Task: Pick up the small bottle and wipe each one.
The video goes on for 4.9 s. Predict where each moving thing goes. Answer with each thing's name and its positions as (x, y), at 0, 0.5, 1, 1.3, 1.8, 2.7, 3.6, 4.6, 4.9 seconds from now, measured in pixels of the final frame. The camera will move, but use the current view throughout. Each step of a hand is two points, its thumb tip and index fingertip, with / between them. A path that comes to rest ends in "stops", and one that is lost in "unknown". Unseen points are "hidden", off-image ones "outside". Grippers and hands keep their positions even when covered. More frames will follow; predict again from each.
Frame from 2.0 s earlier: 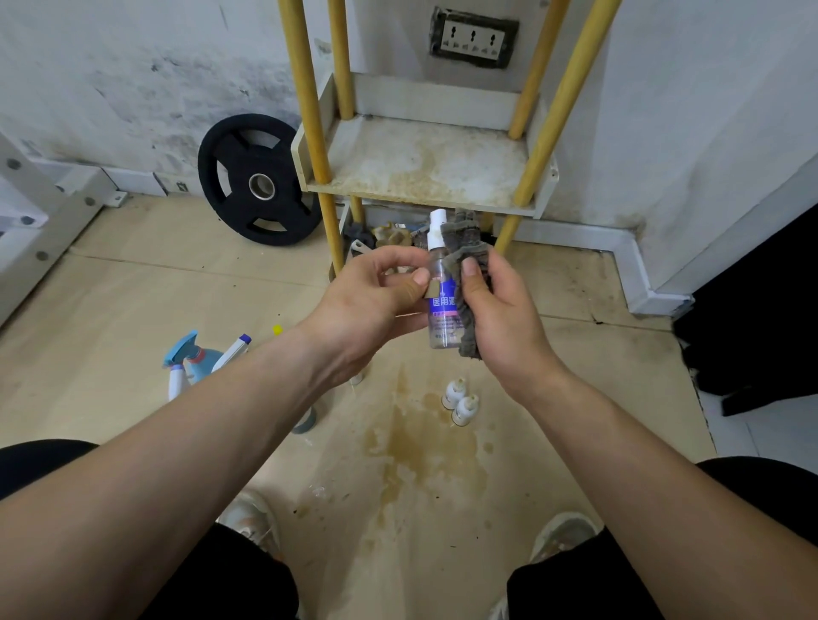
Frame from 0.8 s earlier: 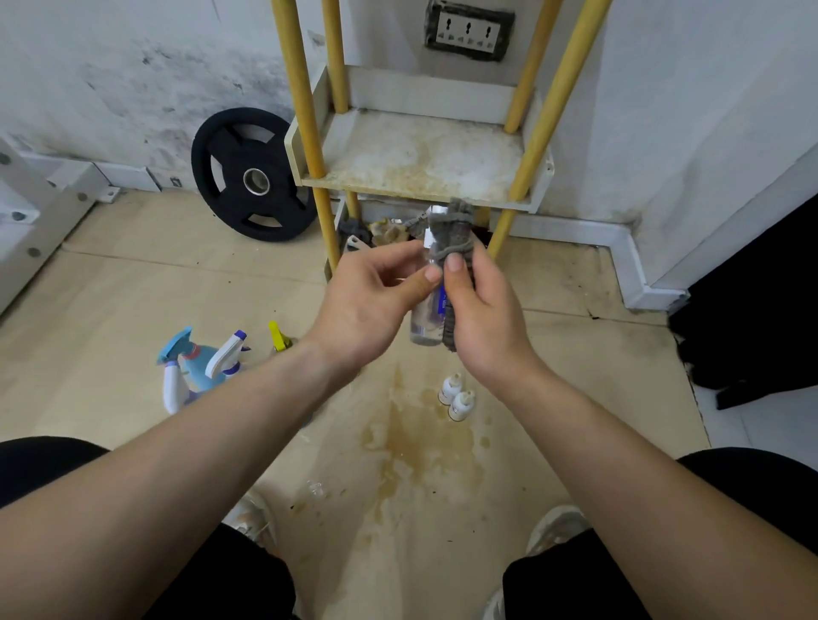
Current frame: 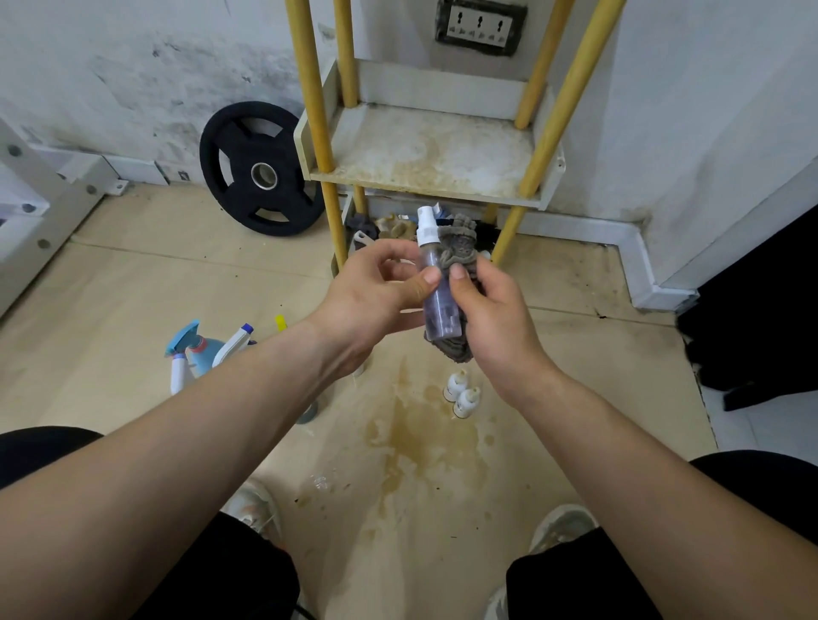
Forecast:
small clear spray bottle with blue label: (437, 284) (431, 279) (436, 300) (418, 268) (390, 261) (449, 287) (438, 289) (427, 284) (436, 277)
gray cleaning cloth: (458, 275) (459, 291) (469, 284) (472, 278) (441, 292) (490, 276) (480, 295) (448, 335) (441, 335)
left hand: (437, 275)/(429, 263) (420, 258)/(426, 248) (456, 291)/(431, 262) (420, 252)/(414, 244) (395, 242)/(382, 240) (432, 292)/(433, 296) (439, 286)/(418, 278) (419, 269)/(414, 257) (442, 296)/(436, 258)
right hand: (451, 262)/(427, 254) (452, 266)/(432, 251) (455, 265)/(449, 240) (478, 247)/(458, 238) (436, 278)/(420, 271) (515, 244)/(472, 245) (474, 264)/(467, 254) (446, 280)/(423, 275) (448, 282)/(429, 272)

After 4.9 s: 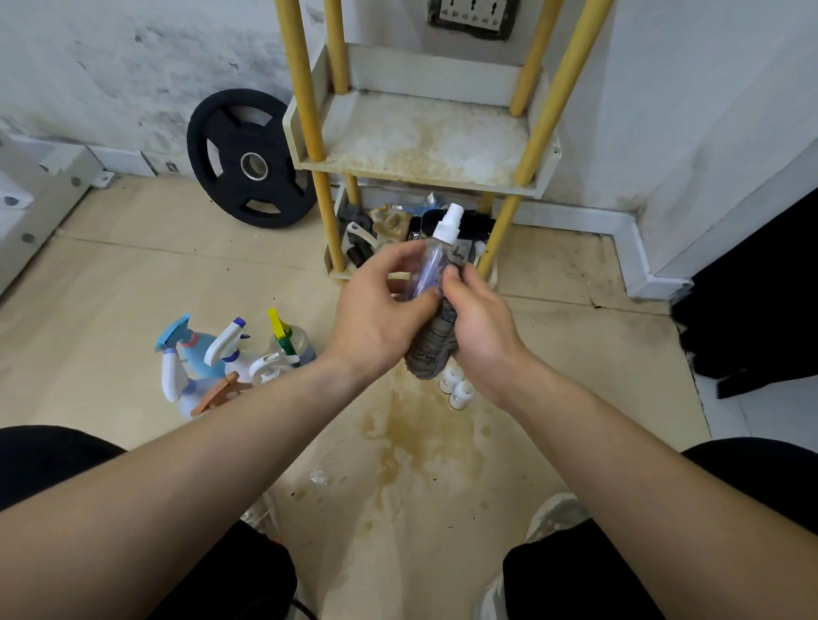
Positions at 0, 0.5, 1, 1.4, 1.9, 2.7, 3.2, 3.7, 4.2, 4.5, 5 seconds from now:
small clear spray bottle with blue label: (431, 266) (437, 316) (351, 345) (331, 398) (333, 387) (336, 381) stops
gray cleaning cloth: (436, 326) (468, 295) (403, 347) (366, 425) (388, 416) (403, 404) (457, 428) (502, 446) (505, 437) (513, 408) (482, 292)
small white spray bottle: (450, 380) (450, 380) (450, 380) (450, 380) (450, 380) (450, 380) (450, 380) (450, 380) (453, 373) (445, 357) (440, 307)
left hand: (437, 286)/(431, 247) (439, 330)/(450, 306) (365, 351)/(346, 323) (331, 391)/(323, 382) (333, 395)/(330, 390) (337, 379)/(329, 364) (404, 398)/(394, 381) (445, 379)/(442, 359) (453, 371)/(455, 363) (450, 352)/(446, 343) (448, 294)/(433, 283)
right hand: (443, 271)/(424, 261) (459, 256)/(465, 240) (375, 319)/(378, 305) (344, 394)/(347, 396) (369, 400)/(372, 402) (389, 384)/(389, 382) (438, 407)/(439, 407) (488, 425)/(490, 427) (492, 416)/(493, 415) (501, 385)/(501, 387) (476, 239)/(463, 246)

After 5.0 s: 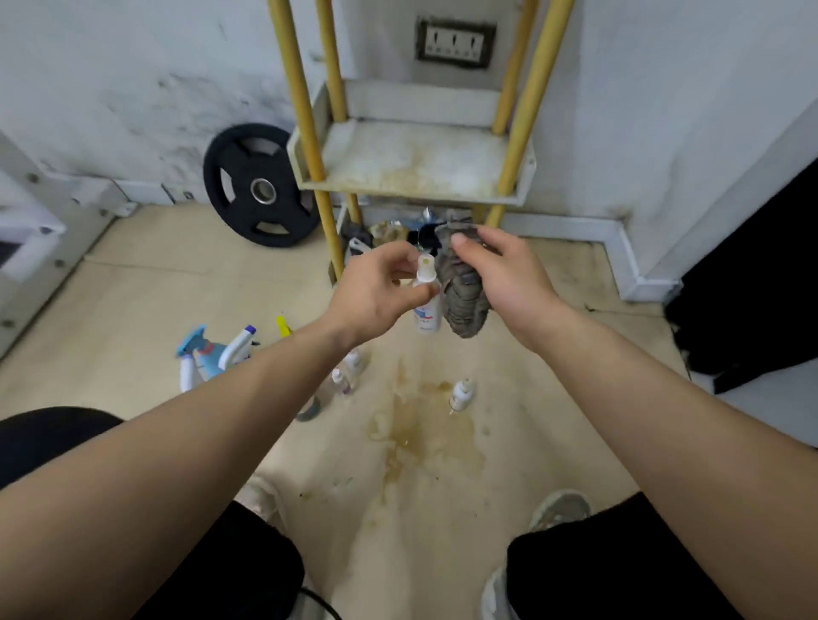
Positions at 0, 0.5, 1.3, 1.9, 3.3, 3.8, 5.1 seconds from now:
gray cleaning cloth: (460, 281) (427, 291) (462, 255) (438, 285) (453, 230) (458, 257) (445, 273)
small white spray bottle: (427, 299) (394, 304) (428, 284) (418, 265) (438, 264) (438, 264) (427, 265)
left hand: (433, 286)/(419, 277) (415, 285)/(399, 276) (436, 251)/(436, 243) (398, 249)/(409, 237) (422, 253)/(428, 250) (417, 256)/(426, 251) (427, 255)/(431, 246)
right hand: (452, 235)/(442, 242) (411, 245)/(399, 242) (470, 219)/(445, 221) (437, 242)/(411, 254) (455, 219)/(443, 208) (463, 232)/(442, 230) (446, 249)/(431, 226)

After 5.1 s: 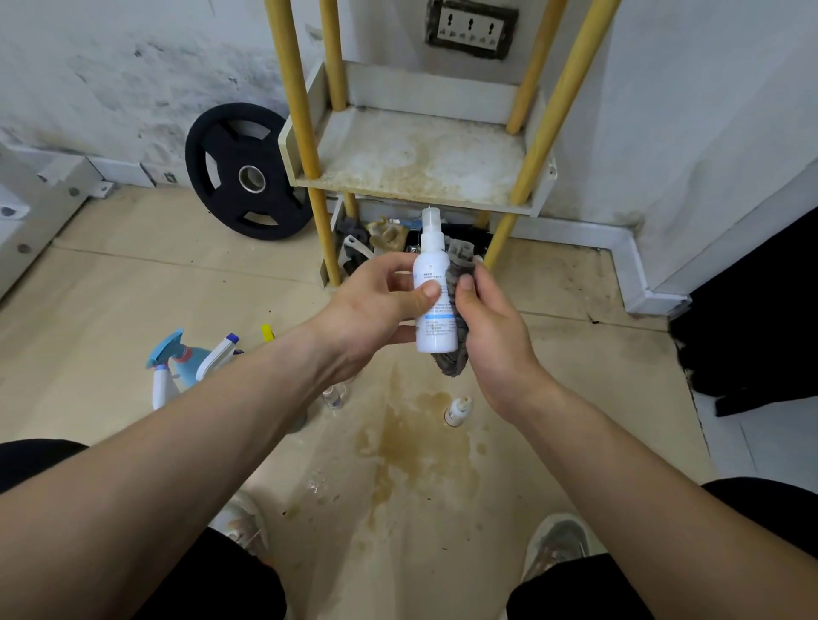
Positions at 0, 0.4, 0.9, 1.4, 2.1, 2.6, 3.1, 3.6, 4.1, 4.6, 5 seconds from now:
gray cleaning cloth: (456, 307) (417, 296) (442, 315) (468, 300) (500, 285) (501, 286) (490, 287) (504, 287) (500, 287) (493, 293) (457, 308)
small white spray bottle: (435, 291) (391, 258) (433, 273) (441, 285) (465, 274) (461, 281) (453, 279) (466, 282) (467, 284) (458, 285) (431, 277)
left hand: (436, 286)/(441, 273) (396, 259)/(396, 251) (418, 273)/(443, 241) (440, 306)/(455, 242) (428, 290)/(443, 304) (428, 289)/(456, 320) (462, 325)/(435, 300) (428, 288)/(467, 330) (455, 314)/(439, 308) (463, 309)/(444, 296) (445, 292)/(430, 272)
right hand: (458, 279)/(443, 253) (419, 311)/(427, 256) (444, 282)/(448, 245) (465, 266)/(467, 249) (503, 242)/(493, 235) (498, 245)/(491, 238) (484, 248)/(476, 233) (495, 243)/(485, 238) (495, 239)/(484, 235) (487, 247)/(476, 243) (454, 270)/(436, 261)

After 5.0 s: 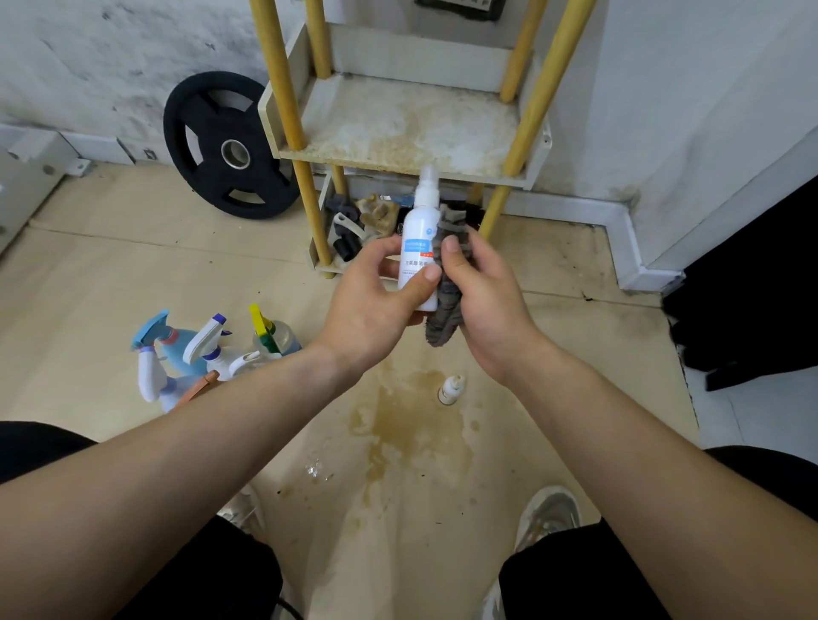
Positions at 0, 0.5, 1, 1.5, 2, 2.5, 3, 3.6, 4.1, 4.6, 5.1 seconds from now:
gray cleaning cloth: (447, 281) (456, 295) (450, 296) (455, 295) (451, 293) (451, 315) (441, 342) (396, 438) (386, 437) (398, 436) (473, 453)
small white spray bottle: (421, 249) (434, 260) (427, 260) (431, 274) (424, 285) (423, 286) (404, 290) (313, 400) (305, 399) (316, 406) (315, 409)
left hand: (435, 264)/(419, 244) (424, 268)/(418, 259) (406, 256)/(421, 240) (420, 257)/(434, 240) (440, 275)/(417, 254) (409, 253)/(412, 251) (404, 255)/(391, 242) (318, 385)/(309, 371) (300, 395)/(300, 393) (306, 403)/(308, 399) (366, 402)/(357, 383)
right hand: (444, 241)/(425, 233) (454, 244)/(432, 236) (446, 254)/(428, 251) (451, 249)/(430, 246) (445, 249)/(428, 244) (443, 262)/(417, 269) (428, 281)/(405, 298) (366, 403)/(375, 415) (368, 406)/(372, 416) (382, 408)/(384, 419) (459, 421)/(458, 435)

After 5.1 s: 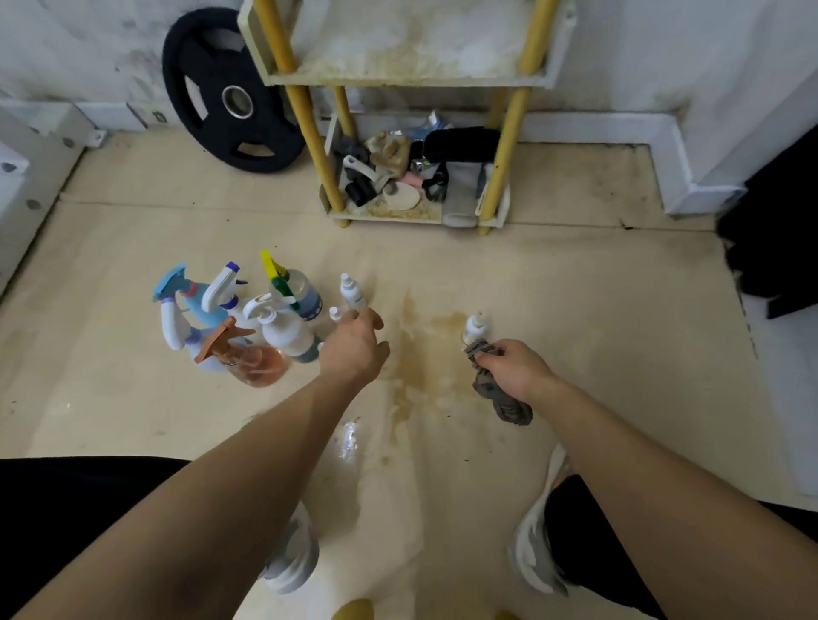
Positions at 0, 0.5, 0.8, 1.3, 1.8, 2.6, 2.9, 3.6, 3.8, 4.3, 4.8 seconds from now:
gray cleaning cloth: (496, 386) (531, 372) (524, 365) (530, 295) (534, 119) (484, 143) (453, 178) (470, 164) (483, 177) (468, 134) (477, 191)
small white spray bottle: (476, 329) (476, 329) (476, 327) (476, 286) (449, 153) (420, 173) (410, 179) (435, 186) (445, 181) (437, 183) (446, 175)
left hand: (384, 341)/(374, 323) (475, 342)/(460, 311) (481, 338)/(475, 318) (487, 304)/(472, 279) (493, 175)/(476, 140) (448, 165)/(449, 136) (436, 151)/(455, 132) (440, 176)/(422, 142) (415, 157)/(428, 137) (416, 156)/(444, 148) (423, 145)/(439, 136)
right hand: (480, 354)/(480, 369) (524, 342)/(520, 356) (516, 336)/(515, 346) (530, 256)/(518, 265) (519, 51)/(489, 32) (518, 35)/(455, 78) (446, 103)/(422, 103) (463, 128)/(446, 89) (485, 115)/(445, 111) (461, 123)/(458, 75) (479, 125)/(446, 107)

